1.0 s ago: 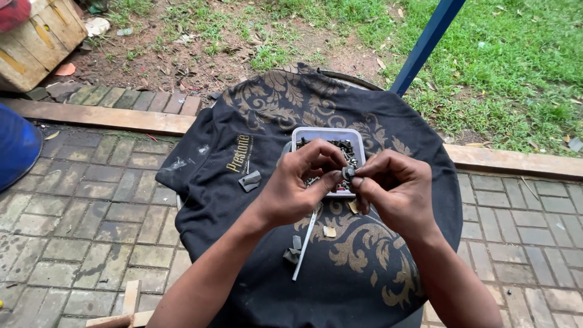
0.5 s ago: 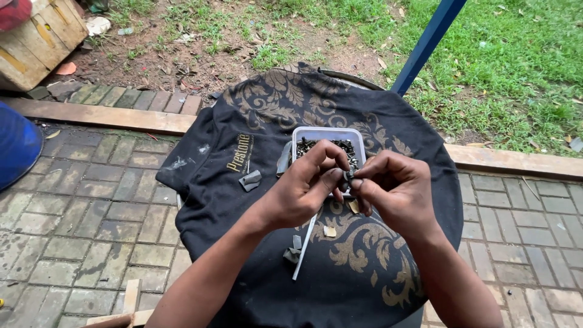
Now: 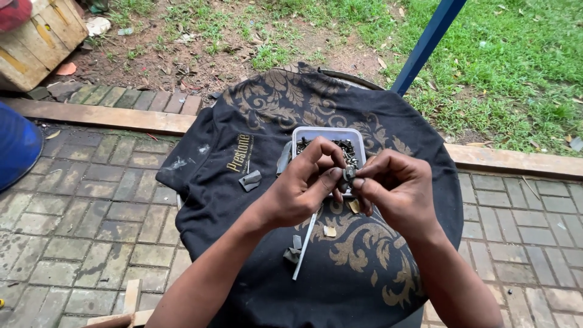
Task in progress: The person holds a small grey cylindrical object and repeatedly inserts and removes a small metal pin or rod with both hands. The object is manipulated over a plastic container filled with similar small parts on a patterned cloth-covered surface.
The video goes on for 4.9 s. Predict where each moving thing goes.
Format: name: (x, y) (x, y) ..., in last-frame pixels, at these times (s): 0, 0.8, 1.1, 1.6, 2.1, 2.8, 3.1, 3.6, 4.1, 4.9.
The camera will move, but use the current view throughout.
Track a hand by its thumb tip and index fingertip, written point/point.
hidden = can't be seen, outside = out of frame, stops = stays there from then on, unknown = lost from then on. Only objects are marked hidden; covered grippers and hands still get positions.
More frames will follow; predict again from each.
left hand: (338, 170)/(347, 166) (341, 176)/(330, 175) (340, 175)/(326, 176) (340, 176)/(324, 176) (340, 176)/(327, 180) (340, 177)/(327, 181) (340, 176)/(325, 180) (342, 179)/(328, 182) stops

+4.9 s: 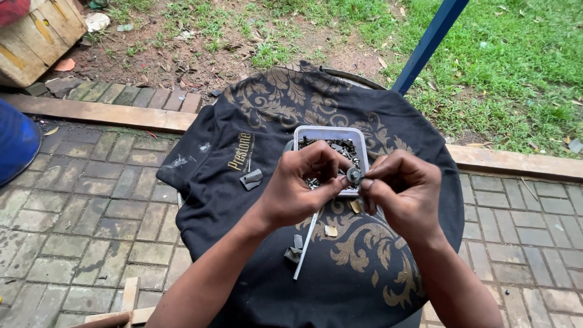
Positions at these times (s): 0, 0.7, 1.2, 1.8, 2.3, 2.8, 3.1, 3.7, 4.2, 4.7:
small grey cylindrical metal part: (354, 175) (350, 171) (350, 169) (353, 173) (353, 173) (354, 173) (354, 171) (350, 173) (350, 173) (342, 163)
left hand: (344, 180)/(333, 183) (346, 175)/(359, 165) (344, 171)/(351, 162) (342, 178)/(355, 172) (343, 179)/(355, 172) (343, 179)/(356, 172) (343, 178)/(357, 173) (342, 178)/(351, 161) (342, 178)/(349, 164) (332, 169)/(337, 154)
right hand: (360, 181)/(367, 179) (363, 169)/(367, 167) (357, 171)/(361, 168) (357, 175)/(357, 173) (360, 176)/(359, 174) (361, 176)/(361, 174) (361, 174)/(361, 173) (357, 181)/(359, 180) (361, 175)/(361, 175) (353, 162)/(352, 161)

